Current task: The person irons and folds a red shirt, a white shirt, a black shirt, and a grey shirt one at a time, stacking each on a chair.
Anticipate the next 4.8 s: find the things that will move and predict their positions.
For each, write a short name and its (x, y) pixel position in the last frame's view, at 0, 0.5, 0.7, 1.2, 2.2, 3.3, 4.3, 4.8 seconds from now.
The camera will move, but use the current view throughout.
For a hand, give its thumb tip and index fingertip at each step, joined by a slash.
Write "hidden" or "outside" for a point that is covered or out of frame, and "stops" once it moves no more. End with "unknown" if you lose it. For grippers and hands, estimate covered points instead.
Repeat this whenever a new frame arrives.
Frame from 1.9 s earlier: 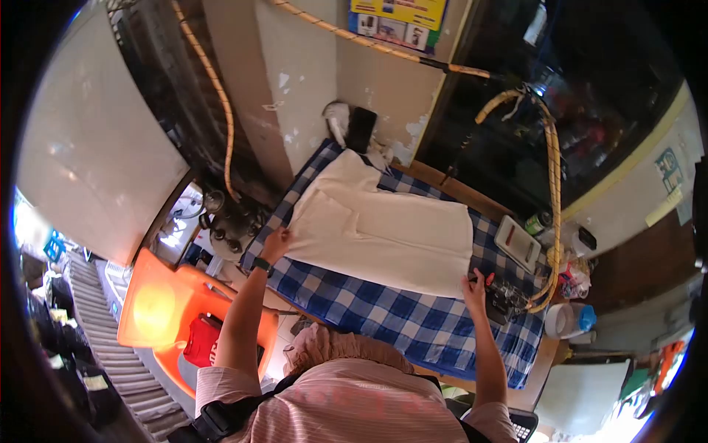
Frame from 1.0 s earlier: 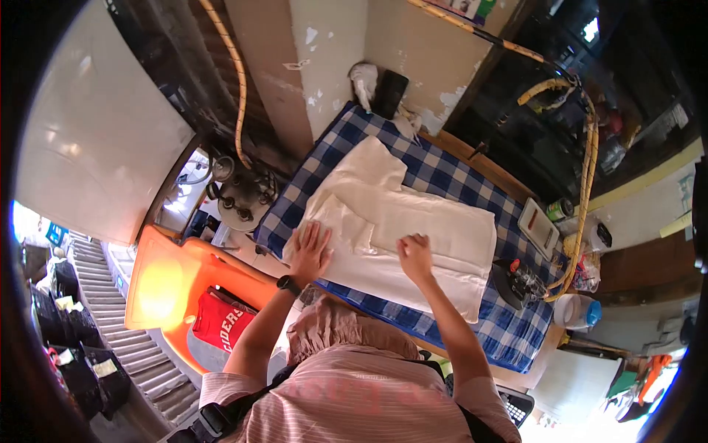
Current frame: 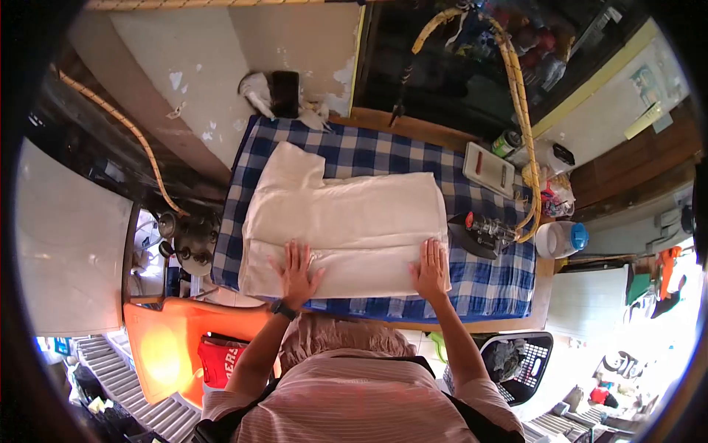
white T-shirt: (345, 230) (351, 226) (352, 229) (338, 233) (344, 253) stops
left hand: (318, 266)/(304, 240) (259, 177)/(255, 175) (259, 173)/(257, 176) (268, 161)/(267, 163) (251, 212)/(247, 218) (267, 229)/(279, 227) (331, 259)/(334, 251) (364, 255)/(354, 254)
right hand: (415, 258)/(427, 238) (430, 170)/(432, 165) (442, 165)/(445, 169) (430, 187)/(430, 181) (434, 218)/(438, 214) (298, 265)/(298, 263) (443, 254)/(451, 254) (453, 242)/(463, 216)

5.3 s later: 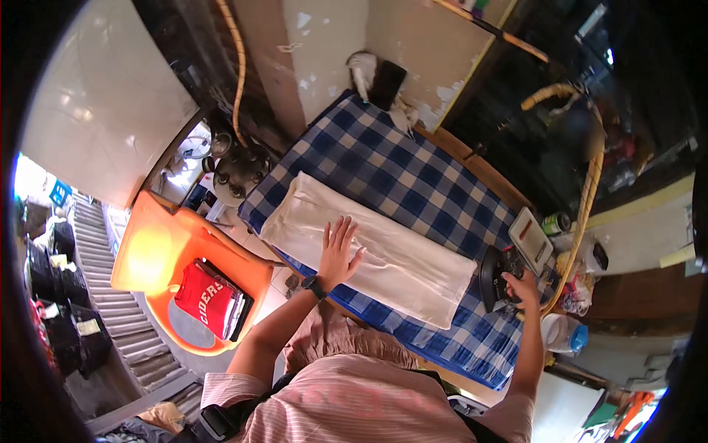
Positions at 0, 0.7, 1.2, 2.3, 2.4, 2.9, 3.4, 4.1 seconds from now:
white T-shirt: (368, 250) (368, 250) (368, 250) (368, 250) (368, 250) (327, 227) (325, 228) (392, 285)
black steam iron with hose: (500, 278) (310, 230) (428, 264) (492, 297) (492, 297) (492, 297) (492, 297) (490, 302)
left hand: (365, 252)/(362, 231) (252, 226)/(246, 226) (242, 214)/(234, 209) (363, 258)/(366, 236) (374, 267)/(377, 241) (322, 215)/(342, 207) (287, 196)/(298, 201) (358, 275)/(353, 267)
right hand: (501, 275)/(504, 273) (299, 222)/(308, 206) (428, 252)/(435, 251) (472, 286)/(481, 295) (455, 290)/(464, 295) (360, 233)/(380, 209) (368, 237)/(380, 235) (501, 301)/(509, 284)

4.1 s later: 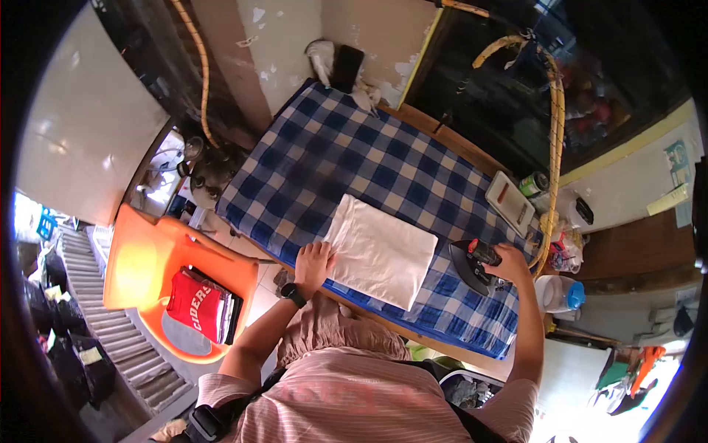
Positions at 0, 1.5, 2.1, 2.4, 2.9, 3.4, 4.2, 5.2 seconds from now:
white T-shirt: (376, 253) (376, 253) (377, 257) (397, 246) (381, 261) (381, 261) (381, 261) (376, 265)
black steam iron with hose: (476, 266) (402, 260) (477, 268) (477, 268) (471, 263) (447, 245) (359, 222) (470, 262)
left hand: (336, 253)/(330, 246) (263, 246)/(258, 237) (339, 245)/(339, 236) (340, 180)/(389, 184) (345, 203)/(347, 199) (362, 197)/(357, 194) (347, 288)/(337, 291) (351, 295)/(350, 288)
right hand: (486, 263)/(492, 245) (408, 254)/(415, 247) (417, 254)/(427, 256) (419, 307)/(420, 296) (483, 268)/(491, 243) (453, 241)/(457, 233) (358, 212)/(369, 205) (431, 274)/(447, 273)

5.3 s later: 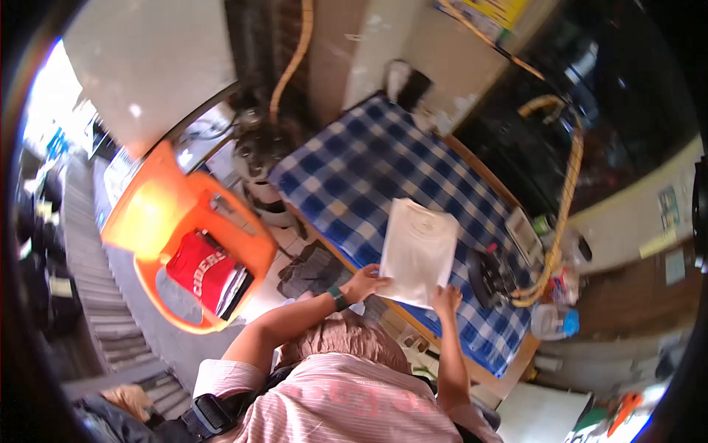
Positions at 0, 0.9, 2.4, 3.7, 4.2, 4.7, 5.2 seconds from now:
white T-shirt: (418, 253) (165, 259) hidden hidden hidden hidden (292, 213)
black T-shirt with colorful print: hidden hidden (427, 411) (508, 430) (531, 337) (464, 207) (415, 208)
left hand: (387, 280)/(389, 270) (190, 293)/(180, 281) (398, 367)/(399, 362) (465, 412)/(473, 407) (552, 317)/(556, 313) (425, 105)/(435, 123) (395, 218)/(396, 206)
right hand: (439, 281)/(449, 285) (201, 247)/(202, 245) (427, 424)/(425, 425) (521, 430)/(523, 431) (528, 363)/(531, 340) (505, 259)/(515, 251) (472, 232)/(479, 230)

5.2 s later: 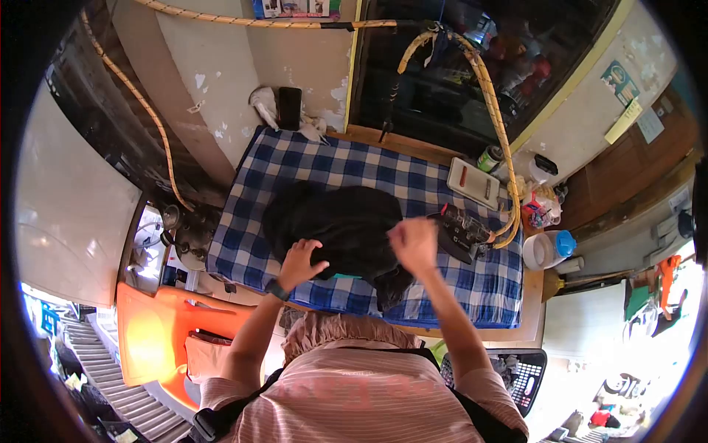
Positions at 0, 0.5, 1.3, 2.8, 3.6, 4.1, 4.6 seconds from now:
black T-shirt with colorful print: (337, 233) (380, 232) (372, 172) (328, 218) (359, 217) (374, 163) (342, 172)
left hand: (321, 255)/(316, 245) (309, 177)/(317, 170) (261, 84)/(281, 73) (270, 279)/(268, 284) (172, 181)/(192, 169) (254, 49)/(266, 65) (211, 156)/(217, 158)
right hand: (401, 231)/(408, 225) (461, 221)/(457, 215) (452, 273)/(450, 250) (423, 273)/(434, 267) (540, 233)/(542, 214) (536, 133)/(525, 140) (478, 225)/(480, 230)

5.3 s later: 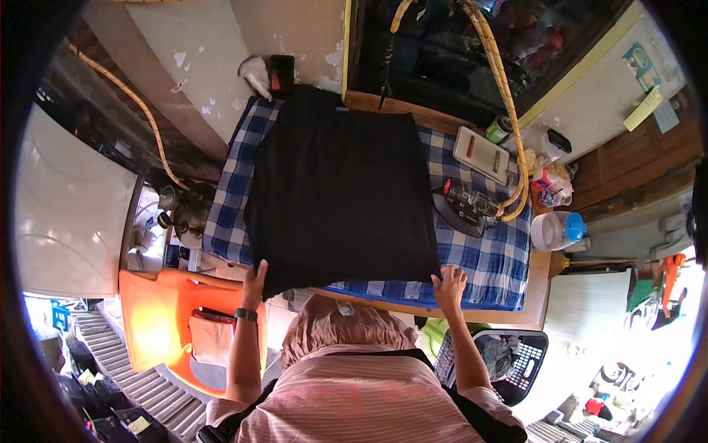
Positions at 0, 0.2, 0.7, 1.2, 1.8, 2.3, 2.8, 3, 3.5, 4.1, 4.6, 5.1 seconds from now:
black steam iron with hose: (464, 208) (464, 208) (461, 207) (433, 239) (392, 257) (267, 259) (269, 178) (276, 166) (355, 218) (472, 218) stops
black T-shirt with colorful print: (341, 197) (341, 197) (335, 203) (332, 194) (332, 194) (331, 188) (326, 181) (324, 178) (318, 181) (328, 193) (329, 217) (331, 208)
left hand: (266, 261)/(265, 259) (293, 294)/(290, 281) (274, 292)/(273, 298) (251, 248)/(245, 251) (239, 222)/(234, 229) (249, 178)/(244, 177) (252, 146)/(247, 141) (254, 145)/(248, 144) (236, 169)/(229, 163) (238, 237)/(237, 242) (235, 263)/(231, 262) (250, 165)/(246, 165)
right hand: (434, 271)/(443, 265) (412, 266)/(420, 247) (468, 201)/(472, 186) (437, 235)/(441, 225) (385, 257)/(389, 237) (248, 255)/(252, 236) (259, 173)/(270, 166) (267, 164)/(281, 152) (356, 214)/(371, 214) (420, 242)/(432, 247) (427, 291)/(436, 283) (373, 221)/(374, 205)

